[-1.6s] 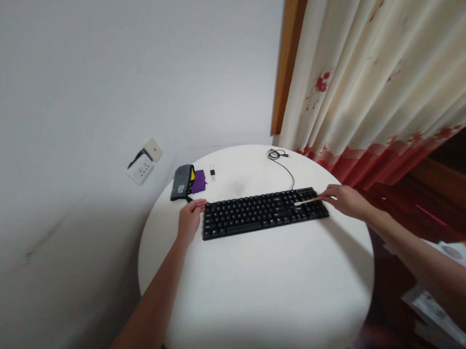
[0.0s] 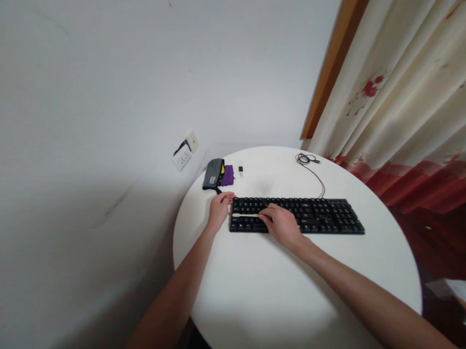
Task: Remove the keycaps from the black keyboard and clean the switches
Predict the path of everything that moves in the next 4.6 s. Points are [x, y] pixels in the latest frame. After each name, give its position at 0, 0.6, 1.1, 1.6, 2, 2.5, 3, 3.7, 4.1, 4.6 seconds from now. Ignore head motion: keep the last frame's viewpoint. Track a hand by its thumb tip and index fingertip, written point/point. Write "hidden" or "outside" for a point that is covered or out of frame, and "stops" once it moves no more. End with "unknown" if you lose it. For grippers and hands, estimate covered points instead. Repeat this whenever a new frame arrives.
white toothbrush: [250, 215] [259, 217] [291, 217] [334, 217] [363, 216] [386, 218] [320, 204] [243, 222] [277, 222] [330, 220]
right hand: [261, 215]/[259, 219] [270, 216]/[269, 222] [303, 216]/[300, 220] [347, 216]/[344, 219] [377, 216]/[374, 218] [401, 217]/[396, 220] [337, 208]/[332, 209] [255, 220]/[257, 226] [289, 220]/[288, 225] [343, 219]/[341, 223]

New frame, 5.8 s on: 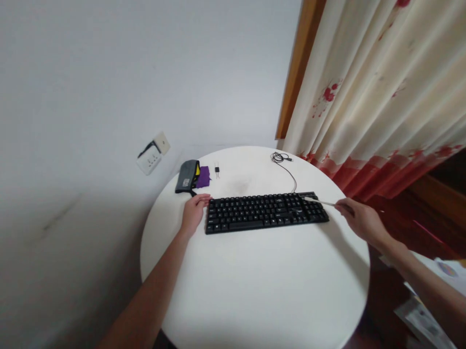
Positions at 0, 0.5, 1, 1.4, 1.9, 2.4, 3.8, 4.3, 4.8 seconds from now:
white toothbrush: [325, 203] [223, 237] [222, 236] [229, 236] [257, 232] [289, 227] [337, 225] [328, 202] [325, 195]
left hand: [206, 202]/[211, 196] [205, 202]/[211, 198] [205, 203]/[211, 198] [205, 203]/[211, 198] [205, 203]/[211, 198] [206, 201]/[210, 197] [203, 207]/[205, 203] [208, 218]/[209, 212] [213, 222]/[211, 213]
right hand: [336, 209]/[335, 209] [239, 243]/[238, 246] [235, 242]/[234, 245] [243, 241]/[241, 245] [272, 238]/[270, 241] [303, 232]/[300, 236] [347, 235]/[346, 239] [328, 210]/[325, 212] [326, 204]/[320, 210]

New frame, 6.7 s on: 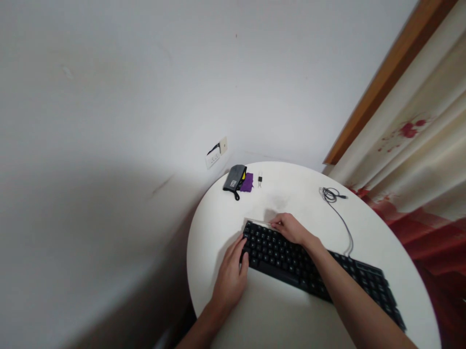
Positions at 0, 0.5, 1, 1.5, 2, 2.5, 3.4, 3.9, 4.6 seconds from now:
white toothbrush: [262, 223] [281, 228] [302, 234] [329, 244] [350, 253] [367, 258] [370, 288] [314, 269] [267, 256]
black wired keyboard: [316, 269] [315, 268] [315, 270] [316, 270] [312, 269] [310, 268] [306, 264] [328, 278] [330, 279]
left hand: [244, 255]/[247, 238] [244, 254]/[247, 238] [244, 254]/[246, 239] [244, 253]/[245, 238] [244, 252]/[245, 238] [244, 252]/[244, 237] [245, 252]/[246, 236] [251, 275]/[257, 256] [249, 276]/[257, 257]
right hand: [274, 225]/[275, 235] [294, 232]/[297, 242] [316, 238]/[319, 249] [344, 247]/[347, 262] [366, 256]/[367, 270] [380, 262]/[381, 272] [377, 310]/[367, 312] [319, 293]/[312, 270] [272, 279]/[263, 259]

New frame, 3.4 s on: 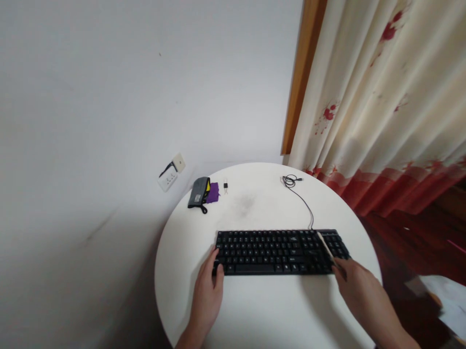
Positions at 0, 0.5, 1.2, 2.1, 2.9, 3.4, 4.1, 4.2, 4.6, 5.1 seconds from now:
white toothbrush: [328, 251] [282, 255] [239, 261] [242, 276] [256, 316] [241, 256] [256, 290] [258, 294] [267, 315] [249, 251]
black wired keyboard: [282, 252] [298, 257] [298, 258] [297, 258] [297, 260] [297, 258] stops
left hand: [219, 265]/[218, 249] [230, 286]/[232, 264] stops
right hand: [336, 267]/[331, 272] [289, 274]/[282, 256] [246, 280]/[236, 265] [251, 303]/[239, 281] outside/[252, 326] [246, 275]/[239, 266] [270, 319]/[254, 297] [273, 326]/[257, 304] outside/[264, 322] [254, 267]/[247, 255]

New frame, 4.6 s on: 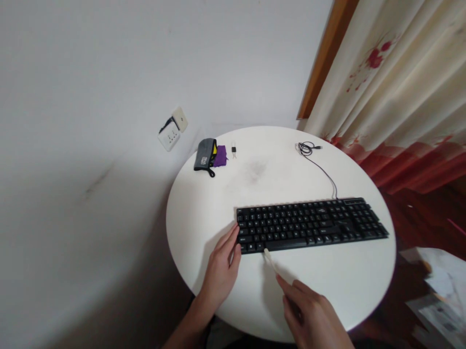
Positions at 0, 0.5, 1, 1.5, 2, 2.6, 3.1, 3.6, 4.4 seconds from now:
white toothbrush: [275, 270] [260, 215] [261, 230] [270, 247] [278, 259] [264, 214] [270, 231] [278, 246] [270, 211]
right hand: [289, 299]/[272, 276] [265, 230]/[258, 219] [268, 251]/[259, 235] [283, 273]/[269, 253] [292, 288]/[275, 266] [269, 229]/[262, 218] [280, 252]/[269, 236] [293, 272]/[278, 253] [277, 227]/[268, 215]

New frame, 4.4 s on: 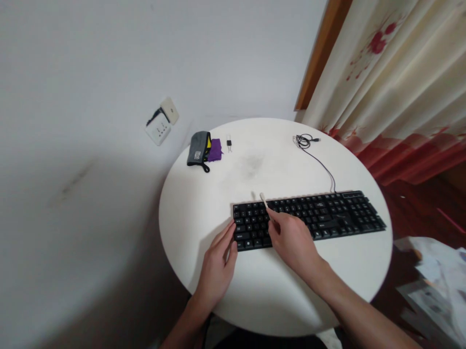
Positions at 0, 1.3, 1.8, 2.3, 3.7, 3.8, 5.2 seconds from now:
white toothbrush: [267, 207] [288, 249] [275, 208] [277, 225] [280, 213] [285, 218] [283, 208]
right hand: [274, 223]/[265, 211] [307, 276]/[290, 258] [282, 222]/[273, 211] [285, 247]/[275, 229] [291, 230]/[278, 216] [299, 237]/[285, 222] [292, 223]/[282, 210]

